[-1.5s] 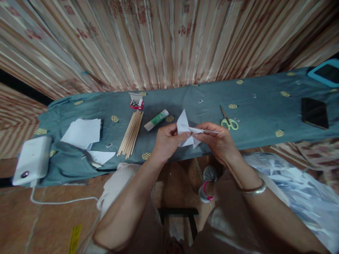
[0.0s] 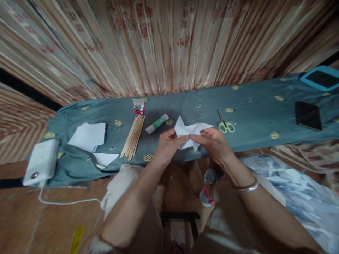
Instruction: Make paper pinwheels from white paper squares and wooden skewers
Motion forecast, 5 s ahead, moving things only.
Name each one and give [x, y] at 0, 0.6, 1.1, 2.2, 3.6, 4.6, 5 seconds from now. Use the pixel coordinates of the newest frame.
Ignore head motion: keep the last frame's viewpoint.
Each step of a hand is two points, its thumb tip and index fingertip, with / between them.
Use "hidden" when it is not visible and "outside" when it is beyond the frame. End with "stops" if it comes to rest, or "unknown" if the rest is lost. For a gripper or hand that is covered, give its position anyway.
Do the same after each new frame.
white paper pinwheel: [189, 135] [189, 136] [190, 138] [186, 138] [194, 126] [181, 144] [186, 141]
left hand: [193, 137]/[189, 133] [193, 136]/[187, 134] [196, 141]/[189, 136] [192, 142]/[186, 137] [141, 129]/[144, 126] [184, 141]/[183, 140] [185, 144]/[183, 147]
right hand: [188, 139]/[189, 136] [190, 138]/[191, 133] [188, 142]/[192, 136] [184, 143]/[187, 135] [192, 127]/[195, 124] [189, 144]/[188, 142] [198, 142]/[194, 138]

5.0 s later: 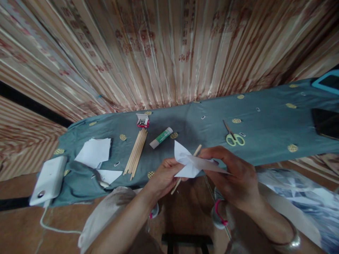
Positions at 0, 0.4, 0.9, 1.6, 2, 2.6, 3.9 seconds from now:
white paper pinwheel: [192, 163] [194, 161] [194, 164] [194, 163] [192, 163] [192, 164] [191, 150]
wooden skewer: [186, 170] [185, 171] [185, 171] [184, 172] [184, 172] [184, 173] [185, 184]
left hand: [192, 166]/[190, 167] [191, 167]/[189, 173] [190, 168]/[190, 169] [191, 172]/[189, 171] [191, 174]/[190, 171] [191, 175]/[190, 172] [193, 168]/[192, 168]
right hand: [206, 164]/[201, 160] [209, 166]/[202, 158] [208, 169]/[201, 160] [214, 169]/[204, 160] [213, 169]/[205, 161] [213, 170]/[204, 161] [190, 153]/[190, 149]

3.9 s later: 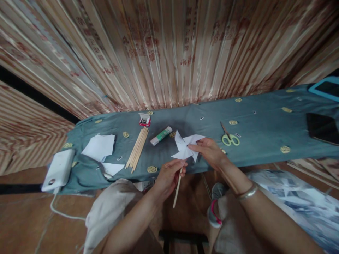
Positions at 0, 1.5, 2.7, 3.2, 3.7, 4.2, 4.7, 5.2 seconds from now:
white paper pinwheel: [187, 146] [180, 159] stops
wooden skewer: [180, 176] [181, 188] stops
left hand: [188, 162]/[188, 163] [182, 173]/[182, 174] stops
right hand: [186, 148]/[186, 145] [178, 161]/[179, 154] stops

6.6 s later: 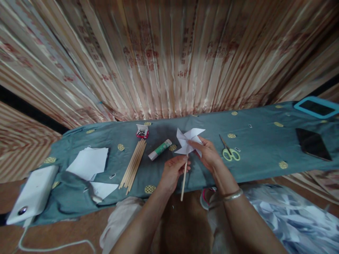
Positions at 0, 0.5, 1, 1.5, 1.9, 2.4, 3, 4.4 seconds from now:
white paper pinwheel: [189, 142] [185, 136] [183, 134] [182, 134] [181, 134] [184, 135] [188, 136] [183, 135]
wooden skewer: [185, 170] [180, 164] [178, 161] stops
left hand: [190, 157]/[190, 159] [185, 156]/[184, 157] [183, 154]/[182, 155] [182, 153]/[180, 154] [181, 153]/[179, 153] [183, 154]/[182, 155] [186, 155]/[184, 157] [183, 154]/[182, 154]
right hand: [187, 143]/[189, 140] [196, 133]/[195, 138] [191, 138]/[193, 142] [188, 142]/[189, 145] [185, 144]/[185, 148] [208, 130]/[206, 134] [197, 135]/[199, 138] [188, 143]/[190, 145]

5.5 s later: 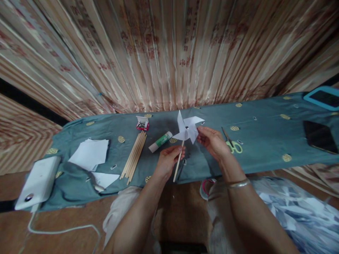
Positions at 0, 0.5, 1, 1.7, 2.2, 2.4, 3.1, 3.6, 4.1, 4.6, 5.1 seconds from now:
right hand: [198, 128]/[199, 132] [195, 130]/[197, 133] [192, 131]/[194, 134] [189, 134]/[191, 137] [188, 135]/[188, 137] [190, 133]/[189, 136] [198, 128]/[198, 133] [194, 130]/[194, 133] [192, 132]/[191, 134] [199, 125]/[196, 130] [198, 127]/[201, 131]

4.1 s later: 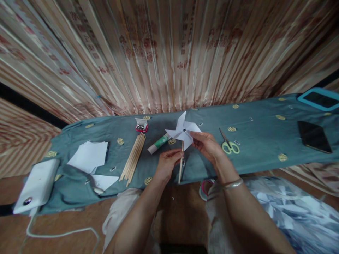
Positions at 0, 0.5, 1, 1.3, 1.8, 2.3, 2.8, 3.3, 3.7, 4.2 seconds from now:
right hand: [190, 133]/[189, 136] [197, 127]/[194, 132] [196, 129]/[199, 133] [194, 131]/[196, 134] [189, 134]/[192, 139] [186, 137]/[191, 143] [199, 126]/[195, 132] [198, 127]/[197, 133] [195, 130]/[195, 134] [193, 132]/[193, 134]

